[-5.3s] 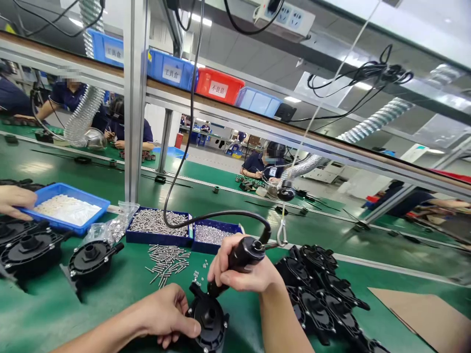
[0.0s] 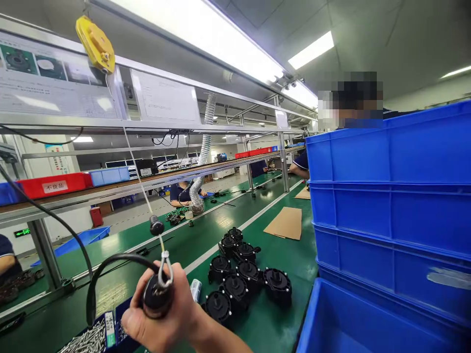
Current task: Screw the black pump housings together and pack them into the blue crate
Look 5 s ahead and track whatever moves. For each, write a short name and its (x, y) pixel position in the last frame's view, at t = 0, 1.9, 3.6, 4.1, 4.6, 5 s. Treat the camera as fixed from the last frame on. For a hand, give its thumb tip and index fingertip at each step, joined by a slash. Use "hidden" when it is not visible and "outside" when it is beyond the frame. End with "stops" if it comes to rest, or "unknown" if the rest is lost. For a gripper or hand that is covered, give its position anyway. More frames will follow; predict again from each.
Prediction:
black electric screwdriver: (157, 296) (176, 291) hidden (133, 309) (130, 316) (130, 318)
right hand: (110, 329)/(135, 307) (147, 302)/(155, 304) unknown

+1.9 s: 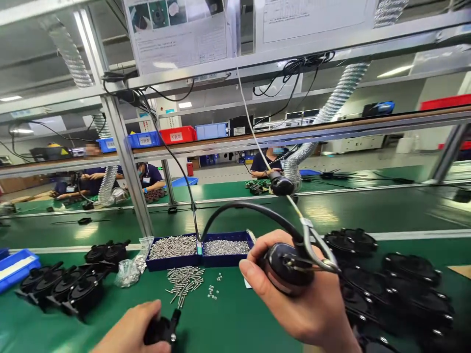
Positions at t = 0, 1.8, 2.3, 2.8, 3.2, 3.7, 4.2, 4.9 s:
black electric screwdriver: (283, 268) hidden (226, 249) (223, 253) (223, 254) (224, 253) (221, 254) (213, 254)
black pump housing: (160, 331) hidden (236, 334) (215, 318) (190, 297) (194, 300) (198, 306) (197, 297)

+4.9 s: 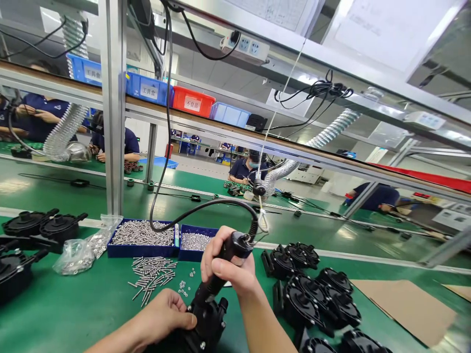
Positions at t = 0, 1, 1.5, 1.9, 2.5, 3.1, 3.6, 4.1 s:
black electric screwdriver: (224, 263) (211, 261) (216, 265) (227, 267) (222, 265) (238, 275) (230, 262) (219, 265)
black pump housing: (206, 324) (205, 330) (205, 333) (206, 332) (211, 331) (212, 333) (215, 336) (207, 336)
right hand: (211, 267)/(216, 252) (195, 289)/(200, 267) (208, 304)/(203, 273) (217, 311)/(215, 284) (204, 300)/(205, 275) (234, 327)/(215, 284) (216, 278)/(216, 263) (201, 274)/(205, 261)

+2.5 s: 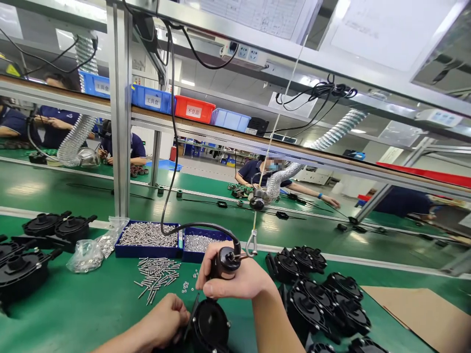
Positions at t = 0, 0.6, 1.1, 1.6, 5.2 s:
black electric screwdriver: (222, 266) (236, 276) (230, 263) (218, 265) (206, 264)
left hand: (197, 314)/(183, 326) (203, 337)/(187, 321) (207, 333)/(186, 322) (201, 333)/(186, 316) unknown
right hand: (204, 298)/(206, 275) (232, 323)/(215, 283) (217, 279)/(217, 264) (201, 274)/(205, 262) (192, 274)/(192, 260)

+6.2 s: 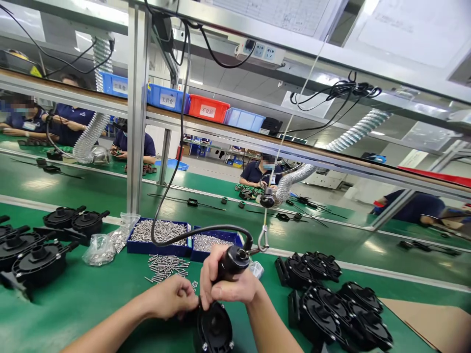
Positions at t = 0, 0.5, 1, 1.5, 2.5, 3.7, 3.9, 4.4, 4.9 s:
black electric screwdriver: (230, 266) (236, 259) (236, 258) (240, 261) (232, 263) (231, 262) (232, 264) (235, 266) (242, 267)
black pump housing: hidden (217, 321) (218, 319) (219, 317) (220, 322) (222, 323) (222, 324) (222, 333) (222, 319)
right hand: (210, 296)/(213, 273) (221, 255)/(227, 249) (218, 254)/(224, 248) (226, 273)/(227, 258) (218, 264)/(224, 253) (222, 291)/(221, 270) (225, 291)/(224, 271) (230, 298)/(226, 275) (229, 276)/(228, 269)

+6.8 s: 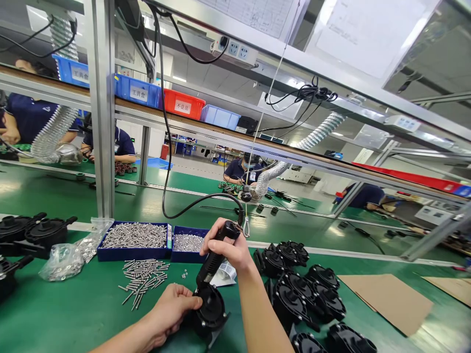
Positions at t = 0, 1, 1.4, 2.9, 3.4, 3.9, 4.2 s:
black electric screwdriver: (219, 251) (215, 254) (217, 255) hidden hidden (327, 269) (313, 271)
black pump housing: (4, 278) (4, 278) (4, 278) (4, 278) (4, 278) outside (166, 336)
left hand: (207, 296)/(189, 305) (208, 301)/(193, 300) (206, 303)/(194, 292) unknown
right hand: (208, 244)/(212, 237) (210, 264)/(209, 251) (209, 258)/(209, 246) unknown

